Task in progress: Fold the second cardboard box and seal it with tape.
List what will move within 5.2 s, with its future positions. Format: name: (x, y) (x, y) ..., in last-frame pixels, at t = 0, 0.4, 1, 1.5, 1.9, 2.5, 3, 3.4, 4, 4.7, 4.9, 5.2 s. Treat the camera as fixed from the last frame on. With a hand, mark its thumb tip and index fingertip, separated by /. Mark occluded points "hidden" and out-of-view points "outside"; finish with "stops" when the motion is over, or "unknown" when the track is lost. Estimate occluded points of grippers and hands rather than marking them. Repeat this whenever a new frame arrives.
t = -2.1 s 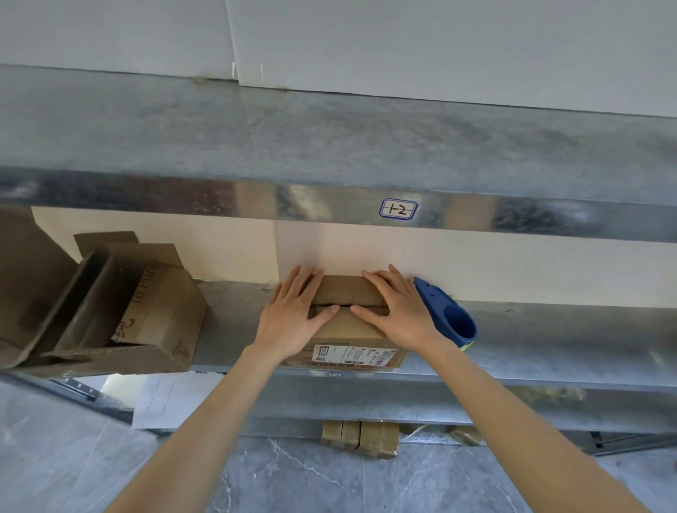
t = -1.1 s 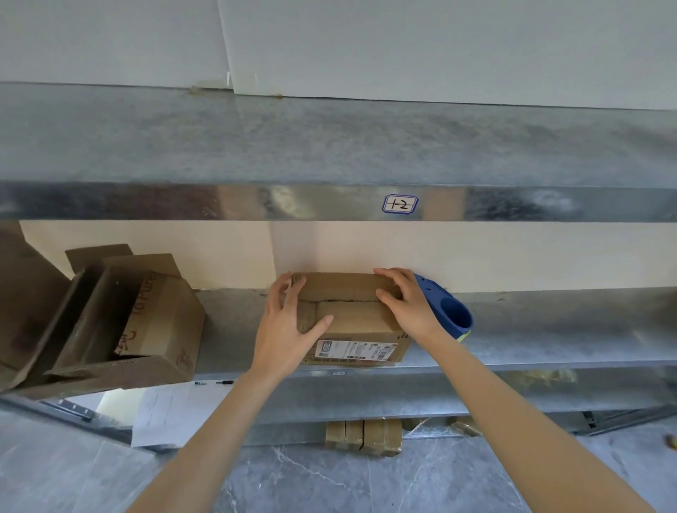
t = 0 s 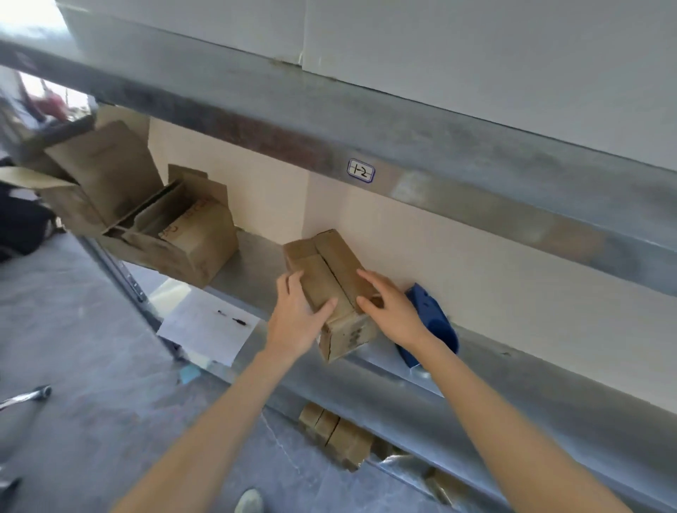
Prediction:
small closed cardboard box: (332, 291) (367, 315) (360, 316) (360, 316) (360, 316) (360, 316) (360, 316) (360, 316) (360, 316) (347, 306) stops
blue tape dispenser: (434, 322) (434, 322) (422, 326) (426, 325) (441, 302) (393, 322) (379, 333) (411, 333) (455, 346) (449, 344) stops
left hand: (336, 297)/(303, 268) (332, 295)/(304, 266) (324, 312)/(299, 275) (314, 310)/(293, 274) (326, 292)/(312, 263) (336, 291)/(353, 269) (318, 305)/(340, 298) (307, 296)/(319, 287) (321, 328)/(338, 312) (326, 331)/(333, 317) (326, 329)/(335, 312) (319, 316)/(332, 307)
right hand: (358, 295)/(357, 268) (392, 300)/(389, 280) (409, 339)/(409, 308) (425, 339)/(407, 303) (434, 299)/(432, 272) (387, 335)/(369, 299) (373, 349)/(354, 311) (405, 346)/(382, 313) (446, 356)/(429, 323) (441, 353)/(424, 318) stops

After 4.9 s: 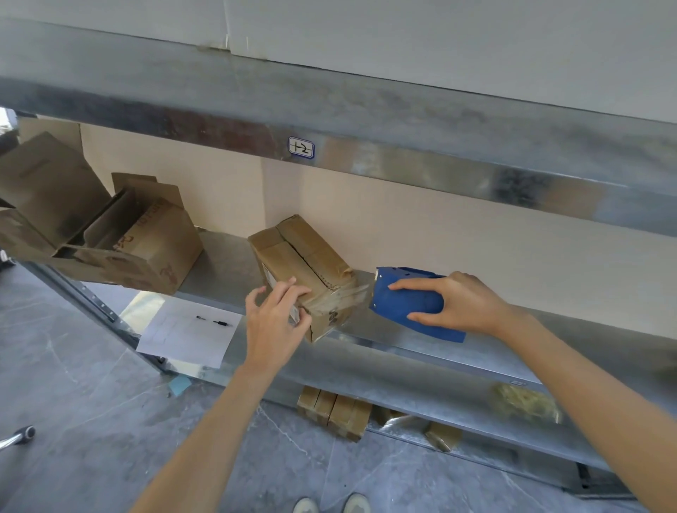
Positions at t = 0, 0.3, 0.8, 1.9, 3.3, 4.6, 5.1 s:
small closed cardboard box: (303, 275) (303, 275) (303, 272) (283, 264) (273, 261) (272, 270) (271, 267)
blue tape dispenser: (416, 303) (415, 304) (418, 301) (382, 284) (378, 286) (383, 284) (383, 284)
left hand: (302, 309)/(307, 292) (293, 298)/(304, 288) (321, 319)/(307, 291) (281, 315)/(268, 282) (285, 317)/(274, 287) stops
right hand: (410, 310)/(390, 281) (409, 312)/(389, 283) (409, 310)/(389, 281) (381, 300)/(357, 279) (377, 296)/(365, 267) (333, 287)/(320, 256) (329, 281)/(321, 246)

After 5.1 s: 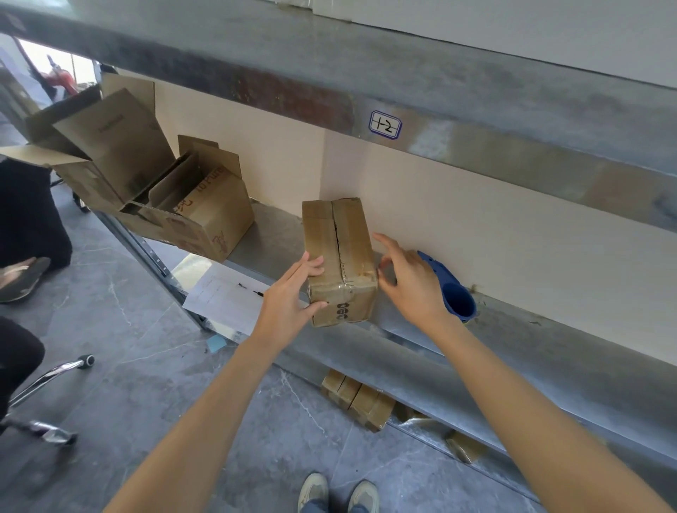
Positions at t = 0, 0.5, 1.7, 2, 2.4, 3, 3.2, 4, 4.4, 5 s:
left hand: (330, 306)/(322, 275) (326, 284)/(321, 273) (308, 287)/(323, 266) (308, 282)/(322, 267) (321, 282)/(321, 267) (342, 283)/(327, 267) (340, 291)/(326, 268) (339, 297)/(323, 274) (326, 300)/(320, 272) (337, 298)/(305, 262)
right hand: (379, 274)/(377, 236) (358, 279)/(356, 256) (382, 284)/(361, 258) (376, 273)/(363, 256) (352, 272)/(358, 255) (347, 279)/(353, 265) (350, 285)/(353, 267) (353, 296)/(353, 267) (357, 308)/(351, 272) (332, 310)/(334, 273)

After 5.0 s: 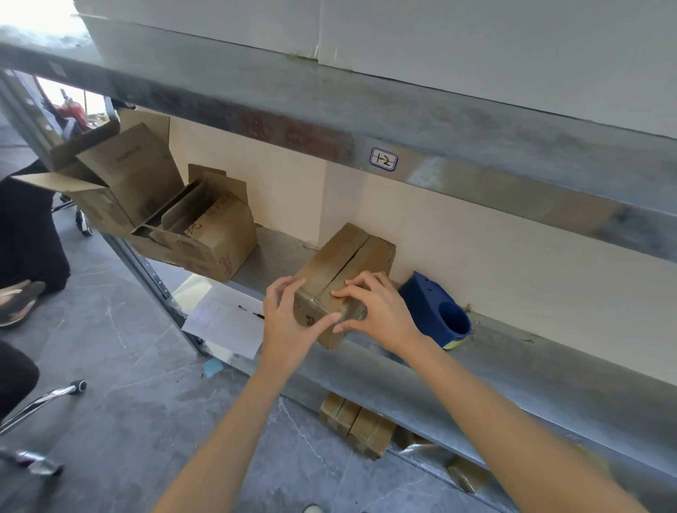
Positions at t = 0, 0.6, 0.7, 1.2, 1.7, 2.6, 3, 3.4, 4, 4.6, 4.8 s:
blue tape dispenser: (436, 311) (436, 311) (436, 311) (436, 311) (436, 311) (436, 311) (429, 313) (430, 311) (436, 310) (435, 284) (418, 284)
left hand: (339, 315)/(308, 281) (304, 315)/(290, 274) (305, 315)/(289, 274) (319, 293)/(293, 254) (304, 269)/(291, 255) (349, 295)/(319, 263) (323, 280)/(306, 256) (321, 299)/(304, 273) (322, 303)/(301, 282) (337, 284)/(318, 255) (337, 274)/(328, 239)
right hand: (334, 327)/(335, 292) (369, 302)/(354, 270) (369, 303)/(356, 270) (378, 312)/(371, 274) (377, 318)/(368, 282) (362, 315)/(367, 282) (414, 296)/(417, 278) (417, 320)/(426, 286) (430, 326)/(424, 275) (423, 277)/(422, 237) (404, 279)/(394, 238)

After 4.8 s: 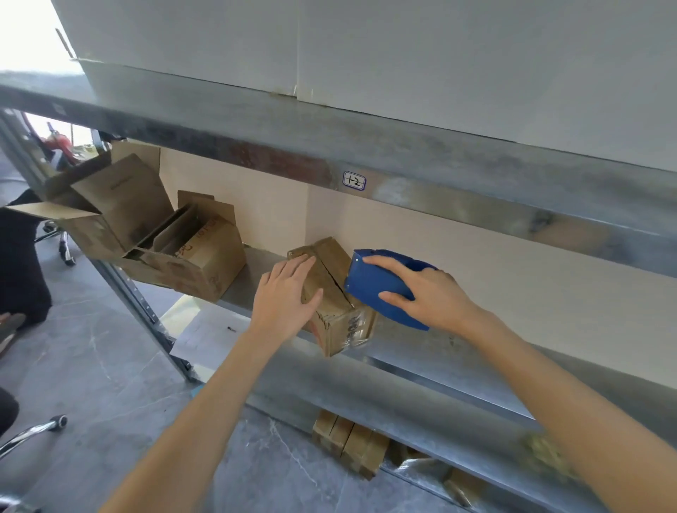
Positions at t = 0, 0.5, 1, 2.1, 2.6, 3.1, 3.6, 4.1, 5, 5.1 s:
small closed cardboard box: (330, 294) (330, 294) (330, 294) (330, 294) (330, 294) (334, 288) (335, 286) (335, 287) (317, 286) (319, 286)
blue tape dispenser: (389, 287) (368, 314) (372, 323) (433, 327) (430, 330) (429, 326) (429, 326) (428, 325) (389, 318) (394, 317)
left hand: (320, 285)/(311, 254) (317, 302)/(340, 280) (315, 308)/(331, 304) (320, 322)/(325, 306) (321, 323)/(326, 306) (321, 327)/(323, 312) (318, 319)/(319, 305) (318, 319)/(323, 303) (302, 327)/(301, 294) (303, 327)/(303, 294)
right hand: (381, 286)/(369, 249) (359, 333)/(337, 290) (366, 338)/(346, 299) (425, 334)/(405, 301) (422, 338)/(404, 303) (420, 337)/(401, 302) (420, 337)/(402, 303) (418, 336)/(401, 301) (385, 333)/(368, 303) (391, 331)/(372, 300)

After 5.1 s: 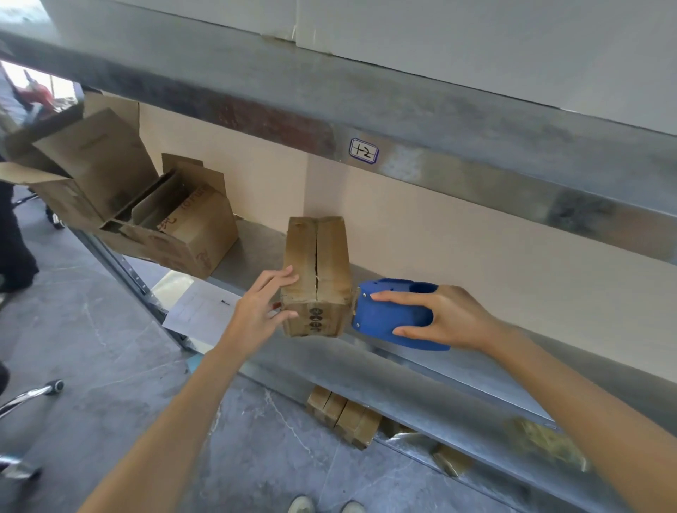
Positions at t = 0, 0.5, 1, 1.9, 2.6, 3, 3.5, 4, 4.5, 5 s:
blue tape dispenser: (401, 313) (421, 307) (396, 294) (407, 301) (422, 298) stops
left hand: (298, 314)/(299, 277) (298, 311)/(298, 277) (301, 311)/(301, 277) (307, 315)/(304, 278) (314, 312)/(305, 276) (312, 312)/(304, 277) (310, 311)/(304, 277) (307, 308)/(301, 276) (311, 306)/(304, 277) (298, 295)/(305, 279)
right hand: (396, 325)/(376, 291) (409, 315)/(393, 279) (377, 324)/(365, 283) (401, 304)/(410, 266) (337, 311)/(338, 263) (338, 312)/(348, 265) (335, 314)/(361, 294) (342, 299)/(362, 277) (339, 304)/(341, 280) (344, 291)/(343, 283)

